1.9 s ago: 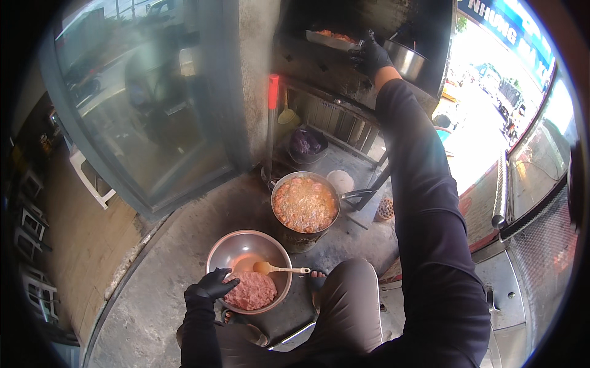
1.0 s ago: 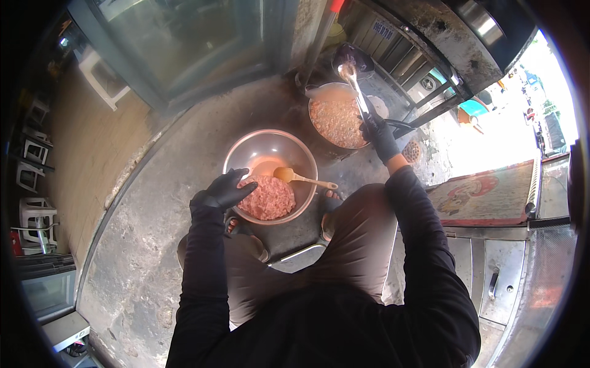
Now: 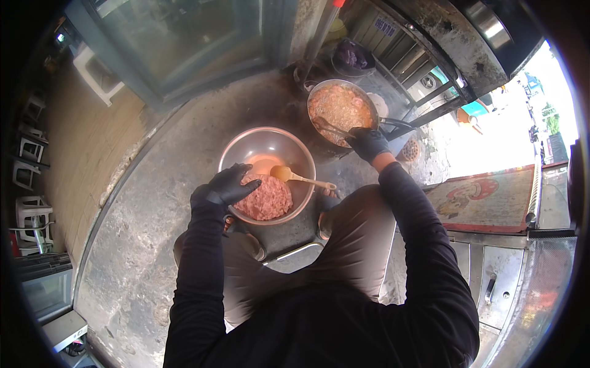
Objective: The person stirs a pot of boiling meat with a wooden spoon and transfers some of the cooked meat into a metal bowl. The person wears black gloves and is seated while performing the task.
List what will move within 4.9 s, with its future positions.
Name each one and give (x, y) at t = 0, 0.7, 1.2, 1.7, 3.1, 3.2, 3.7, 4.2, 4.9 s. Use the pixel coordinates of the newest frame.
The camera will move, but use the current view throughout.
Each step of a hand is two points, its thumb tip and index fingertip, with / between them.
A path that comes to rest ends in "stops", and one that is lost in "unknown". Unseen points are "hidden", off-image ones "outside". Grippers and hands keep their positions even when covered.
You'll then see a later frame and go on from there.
metal tongs: (336, 130) (340, 118) (340, 115) (335, 114) (334, 122) (335, 123) stops
right hand: (350, 137)/(353, 136) (353, 129)/(356, 134) (351, 125)/(358, 126) (345, 126)/(349, 127) (344, 135)/(338, 130) (346, 139)/(338, 132) (347, 143)/(341, 135) (342, 134)/(349, 135) (343, 137)/(348, 135)

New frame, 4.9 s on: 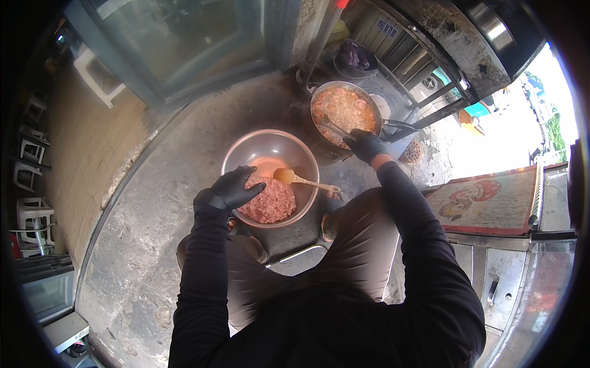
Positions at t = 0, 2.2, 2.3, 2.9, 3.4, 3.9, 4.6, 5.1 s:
metal tongs: (337, 130) (498, 41) (510, 41) (351, 106) (337, 112) stops
fried meat patty: hidden (491, 9) (505, 20) hidden hidden hidden hidden hidden
left hand: (262, 187)/(253, 169) (231, 156)/(211, 139) (233, 156)/(213, 139) (241, 157)/(220, 139) (245, 159)/(228, 140) (247, 161)/(230, 142) stops
right hand: (346, 140)/(351, 137) (499, 59)/(502, 64) (513, 54)/(516, 58) (366, 118)/(371, 116) (348, 124)/(352, 122) (345, 117)/(351, 115) stops

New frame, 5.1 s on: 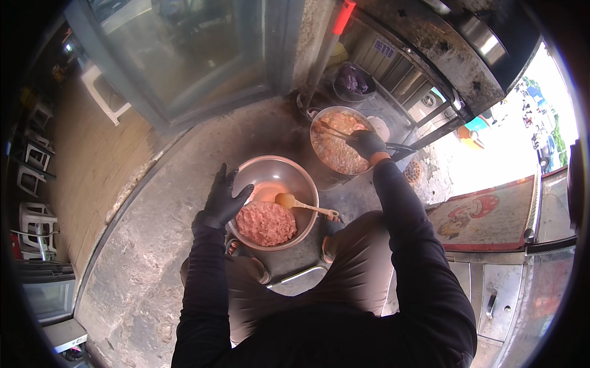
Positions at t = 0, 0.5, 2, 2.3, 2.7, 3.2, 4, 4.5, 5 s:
metal tongs: (336, 132) (342, 132) (337, 147) (346, 134) (334, 134) (343, 124) (335, 130) (362, 139) (378, 148)
fried meat patty: hidden hidden hidden hidden hidden hidden hidden (343, 123) (361, 129)
right hand: (348, 142)/(352, 140) (355, 143)/(356, 144) (348, 157)/(354, 154) (358, 147)/(364, 146) (345, 142)/(350, 141) (353, 135)/(358, 135) (348, 138)/(353, 138) (373, 152)/(370, 153) (389, 171)/(384, 161)

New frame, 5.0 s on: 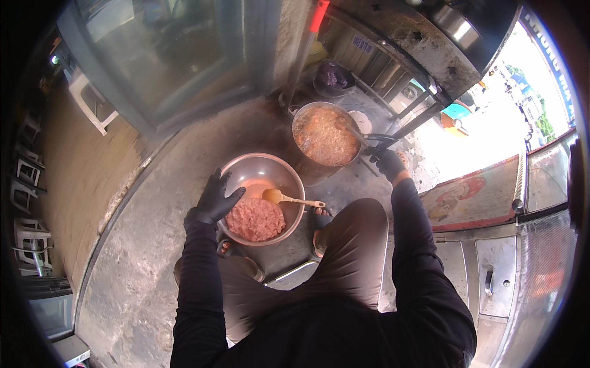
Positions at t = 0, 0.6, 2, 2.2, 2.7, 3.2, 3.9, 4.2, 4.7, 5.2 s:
metal tongs: (360, 139) (369, 131) (335, 143) (332, 152) (330, 153) (335, 160) (337, 160) (331, 161) (328, 147) (325, 154)
fried meat patty: (342, 122) (352, 113) hidden hidden hidden hidden hidden hidden hidden hidden
right hand: (372, 161)/(366, 151) (382, 149)/(376, 144) (353, 152)/(357, 150) (351, 160)/(355, 157) (345, 158)/(346, 163) (348, 167)/(354, 163) (351, 166)/(354, 169) (348, 169)/(351, 172) (341, 159)/(346, 156) (339, 159)/(344, 158)

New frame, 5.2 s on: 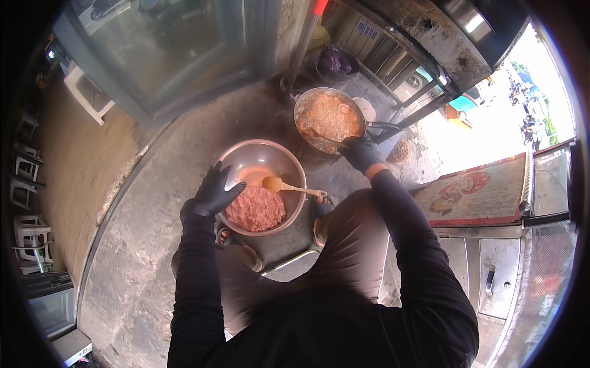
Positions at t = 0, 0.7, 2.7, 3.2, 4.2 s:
metal tongs: (327, 141) (376, 117) (348, 148) (345, 137) (345, 149)
fried meat patty: (311, 133) (363, 99) hidden hidden hidden
right hand: (342, 147)/(347, 146) (388, 140)/(389, 135) (361, 153)/(368, 149) (360, 150)/(365, 147) (357, 157)/(359, 156)

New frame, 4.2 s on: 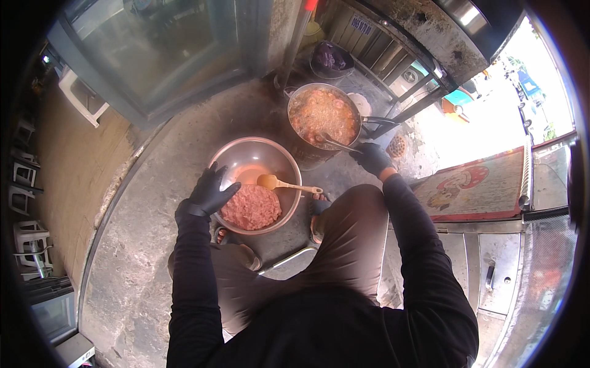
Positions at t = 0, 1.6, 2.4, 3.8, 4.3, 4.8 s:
metal tongs: (340, 145) (370, 112) (386, 102) (347, 139) (343, 146) (340, 146)
fried meat patty: (321, 138) (354, 93) (368, 80) hidden hidden hidden
right hand: (353, 152)/(355, 151) (385, 132)/(385, 129) (399, 129)/(397, 123) (364, 150)/(368, 146) (360, 157)/(359, 156) (355, 157)/(356, 157)

